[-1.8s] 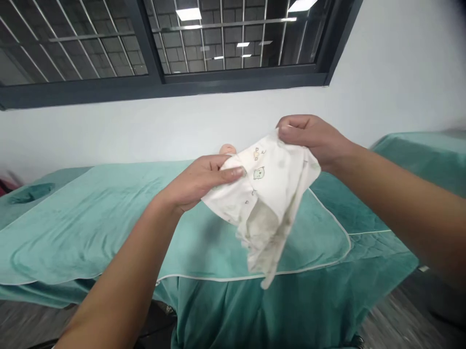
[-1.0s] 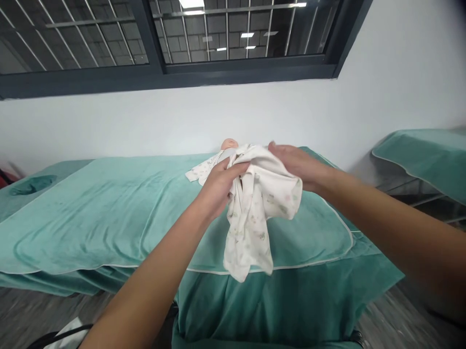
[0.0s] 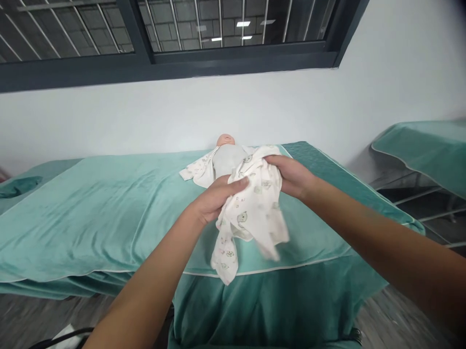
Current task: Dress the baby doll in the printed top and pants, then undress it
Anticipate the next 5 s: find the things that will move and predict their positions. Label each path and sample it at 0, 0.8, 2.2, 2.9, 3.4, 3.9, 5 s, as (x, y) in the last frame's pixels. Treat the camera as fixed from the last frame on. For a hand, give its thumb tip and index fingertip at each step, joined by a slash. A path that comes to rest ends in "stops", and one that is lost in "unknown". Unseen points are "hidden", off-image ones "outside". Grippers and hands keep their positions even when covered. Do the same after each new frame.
white printed baby pants: (251, 206) (241, 228) (248, 194) (251, 198) (246, 193) (247, 193) (238, 183)
left hand: (251, 179)/(257, 179) (252, 200)/(249, 205) (255, 163)/(254, 159) (257, 188)/(255, 169) (241, 172)/(245, 161) (251, 169)/(255, 164) (238, 166)/(237, 167)
right hand: (256, 160)/(246, 159) (257, 202)/(259, 205) (260, 170)/(254, 170) unknown

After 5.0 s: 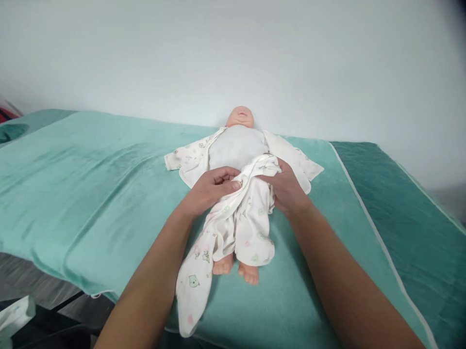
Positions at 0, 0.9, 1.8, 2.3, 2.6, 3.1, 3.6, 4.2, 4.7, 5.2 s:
white printed baby pants: (234, 213) (223, 226) (227, 215) (229, 218) (232, 211) (232, 211) (235, 209) (239, 228) (244, 267) (233, 271)
left hand: (242, 184)/(242, 180) (226, 167)/(220, 177) (234, 185)/(240, 178) (228, 174)/(221, 173) (228, 172)/(233, 167) (227, 177)/(231, 170) (230, 174)/(233, 170) (234, 194)/(243, 198) (237, 273)/(235, 268) (201, 295)/(198, 287)
right hand: (251, 177)/(256, 168) (220, 217)/(218, 197) (241, 172)/(247, 189) (220, 200)/(228, 204) (234, 176)/(235, 180) (226, 190)/(221, 183) (232, 181)/(229, 168) (234, 194)/(237, 188) (238, 214)/(228, 220) (236, 230)/(234, 233)

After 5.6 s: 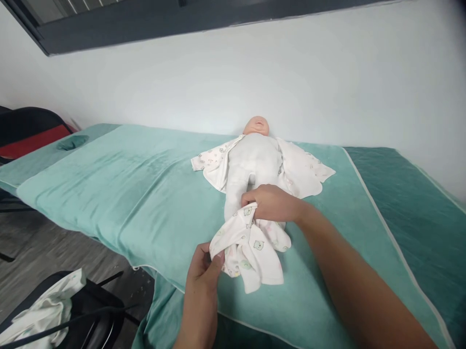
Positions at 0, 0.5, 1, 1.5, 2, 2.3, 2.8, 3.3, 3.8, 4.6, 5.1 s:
white printed baby pants: (249, 244) (252, 234) (238, 225) (245, 209) (252, 203) (252, 205) (251, 208) (250, 214) (251, 212) (255, 197) (254, 196)
left hand: (225, 250)/(226, 251) (229, 227)/(230, 233) (224, 200)/(222, 200) (227, 175)/(228, 172) (229, 177)/(227, 175) (226, 171)/(228, 178) (231, 174)/(238, 178) (241, 188)/(236, 185) (240, 192)/(241, 185) (233, 160)/(226, 163) (243, 149)/(237, 156)
right hand: (251, 214)/(253, 218) (250, 205)/(249, 209) unknown

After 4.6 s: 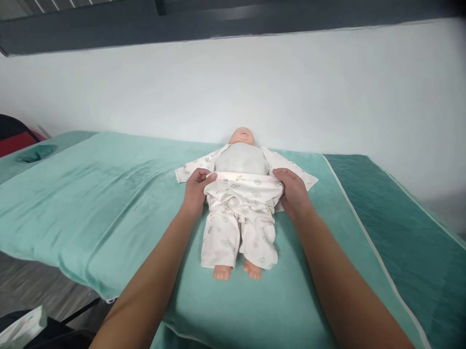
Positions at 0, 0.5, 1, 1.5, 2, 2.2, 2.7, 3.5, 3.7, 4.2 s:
white printed baby pants: (241, 213) (241, 211) (241, 214) (243, 211) (251, 205) (245, 211) (243, 214) (241, 216) (242, 216) (242, 211)
left hand: (217, 175)/(210, 177) (227, 163)/(222, 168) (218, 193)/(222, 185) (219, 193)/(224, 187) unknown
right hand: (272, 172)/(276, 177) (267, 171)/(270, 172) (264, 188)/(267, 185) (260, 179)/(262, 185) (262, 174)/(266, 177) (260, 177)/(265, 177) (264, 180)/(267, 179) (251, 179)/(256, 170) (249, 178)/(256, 172) (252, 160)/(261, 165)

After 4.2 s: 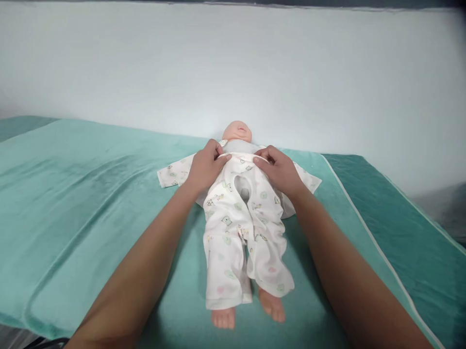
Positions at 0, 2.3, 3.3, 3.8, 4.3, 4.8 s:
left hand: (228, 157)/(221, 158) (223, 160)/(234, 165) (221, 157)/(234, 159) (216, 167)/(226, 165) (219, 183)/(227, 172) (212, 174)/(208, 170)
right hand: (256, 160)/(265, 166) (258, 180)/(261, 179) (258, 177)/(253, 166) (261, 172)/(257, 170) (268, 172)/(260, 165) (268, 169)/(264, 165)

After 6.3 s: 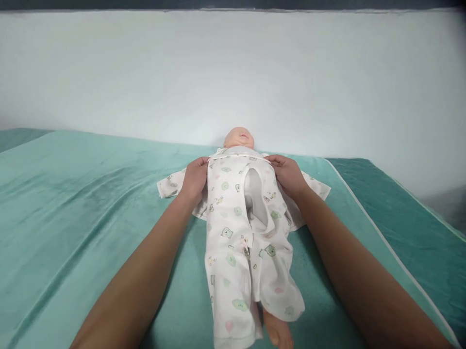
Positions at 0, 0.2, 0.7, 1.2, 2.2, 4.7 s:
white printed baby pants: (248, 236) (248, 235) (247, 234) (249, 226) (247, 224) (256, 221)
baby doll: (242, 176) (242, 176) (242, 176) (242, 176) (244, 181) (249, 185)
left hand: (218, 164)/(218, 164) (218, 168)/(224, 160) (224, 157)/(226, 159) (220, 150)/(218, 159) (209, 193)/(212, 184) unknown
right hand: (263, 166)/(261, 162) (263, 164)/(260, 163) (259, 157)/(251, 157) (257, 150)/(266, 159) (276, 195)/(271, 183) (281, 198)/(281, 189)

